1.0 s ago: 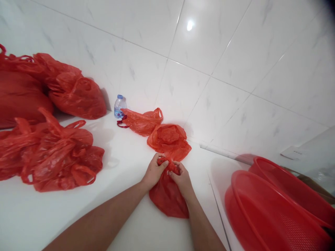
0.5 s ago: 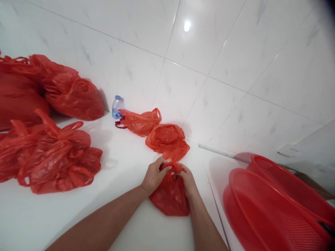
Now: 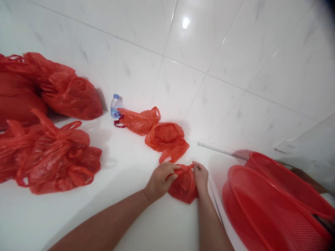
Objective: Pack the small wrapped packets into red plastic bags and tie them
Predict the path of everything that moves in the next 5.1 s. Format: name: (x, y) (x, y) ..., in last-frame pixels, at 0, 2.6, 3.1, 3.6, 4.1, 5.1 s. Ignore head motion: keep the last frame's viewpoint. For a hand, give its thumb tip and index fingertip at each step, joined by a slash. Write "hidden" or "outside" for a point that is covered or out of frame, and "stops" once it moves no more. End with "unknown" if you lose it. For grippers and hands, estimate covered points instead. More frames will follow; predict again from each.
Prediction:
small filled red plastic bag: (183, 184) (93, 162) stops
red plastic bag with handles: (173, 148) (173, 148) (173, 148) (176, 150) (168, 156) (192, 147)
left hand: (176, 176)/(175, 179) (126, 132)/(121, 121) (168, 141)/(173, 129) (166, 138)/(171, 136) (167, 148)/(173, 149) (156, 137)/(161, 131)
right hand: (195, 167)/(193, 162) (192, 165)/(189, 163) (193, 164)/(190, 163) (194, 164)/(190, 165) (183, 161)/(185, 153) (210, 168)/(208, 164)

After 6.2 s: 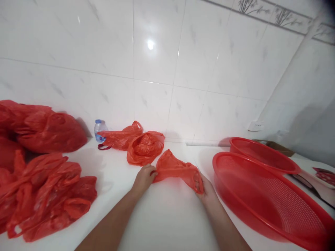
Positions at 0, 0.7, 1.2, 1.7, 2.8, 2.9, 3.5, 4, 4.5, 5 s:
red plastic bag with handles: (177, 169) (183, 178) (174, 187) (173, 191) (172, 196) (173, 196) (171, 198) (167, 192) (164, 184) (162, 182)
left hand: (156, 173)/(157, 175) (166, 182)/(163, 184) (153, 175)/(150, 174) (158, 195)/(164, 194) (162, 193)/(166, 184) (171, 208)/(171, 195) (173, 201)/(179, 199) (169, 207)/(174, 188) (165, 190)/(170, 183) (168, 205)/(172, 199)
right hand: (197, 169)/(193, 170) (177, 178)/(172, 178) unknown

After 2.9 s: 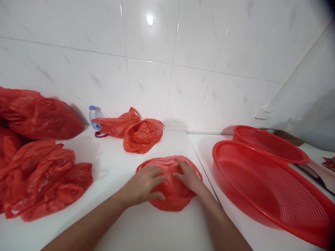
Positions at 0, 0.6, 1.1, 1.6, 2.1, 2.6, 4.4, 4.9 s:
red plastic bag with handles: (169, 183) (166, 185) (163, 179) (159, 172) (158, 169) (160, 167) (161, 171) (161, 171)
bunch of small wrapped packets: hidden hidden hidden hidden (266, 196) (266, 196) (252, 192) (252, 180)
left hand: (164, 195)/(166, 183) (167, 190)/(172, 187) (164, 193)/(170, 175) (160, 177)/(165, 171) (162, 192)/(166, 186) (159, 192)/(170, 192) (144, 179)/(148, 169) (142, 174)/(144, 164)
right hand: (174, 173)/(175, 159) (172, 166)/(175, 164) (173, 165)/(173, 161) (175, 197)/(170, 187) (263, 234)/(266, 217) (273, 243)/(271, 225) (258, 190)/(264, 187) unknown

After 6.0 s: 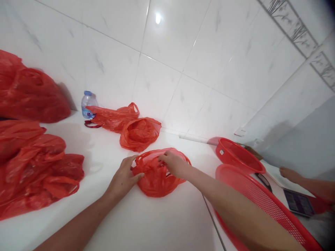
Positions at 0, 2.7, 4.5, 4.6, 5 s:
small red wrapped packet: (289, 217) (289, 217) hidden (229, 173) (179, 166)
left hand: (141, 172)/(139, 156) (143, 174)/(141, 162) stops
right hand: (169, 168)/(159, 163) (238, 176)/(231, 173) unknown

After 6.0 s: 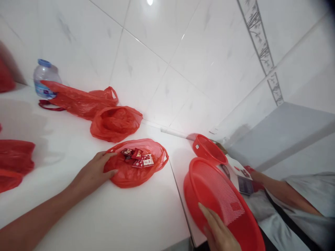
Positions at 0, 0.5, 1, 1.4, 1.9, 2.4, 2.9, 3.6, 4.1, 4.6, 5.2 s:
red plastic bag with handles: (135, 163) (137, 163) (138, 163) (138, 162) (139, 162) (144, 158) (151, 157) (142, 162) (136, 156) (140, 159) (138, 162)
bunch of small wrapped packets: (140, 160) (140, 160) (130, 157) (139, 155) (142, 159) (143, 156) hidden hidden hidden hidden hidden
small red wrapped packet: (136, 153) (136, 153) (136, 153) (136, 153) (136, 153) (143, 157) hidden hidden hidden hidden hidden
left hand: (116, 168)/(117, 153) (113, 172)/(119, 154) (108, 168)/(115, 145) (111, 165)/(115, 143) (113, 163)/(114, 142) (115, 138)/(117, 126) (127, 107)/(124, 92) (132, 163)/(131, 141) (123, 145)/(124, 143) (126, 143)/(132, 144) (123, 147)/(127, 146)
right hand: (210, 228)/(202, 206) (182, 180)/(179, 169) (135, 166)/(134, 151) (142, 160)/(143, 149) (162, 154)/(168, 146) (173, 146)/(177, 153) (195, 133)/(196, 128) (155, 154)/(154, 146) (152, 145)/(148, 146) (152, 150)/(148, 151) (157, 148)/(156, 151)

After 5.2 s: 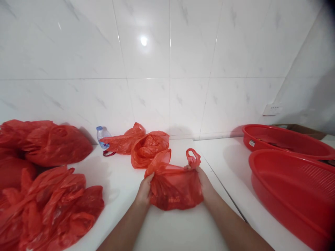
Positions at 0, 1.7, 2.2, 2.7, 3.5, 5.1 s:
red plastic bag with handles: (175, 186) (179, 199) (177, 197) (175, 199) (180, 198) hidden
left hand: (157, 173)/(160, 171) (178, 189)/(169, 167) (164, 175)/(166, 177) (164, 174)/(164, 178) (168, 185)/(173, 184) unknown

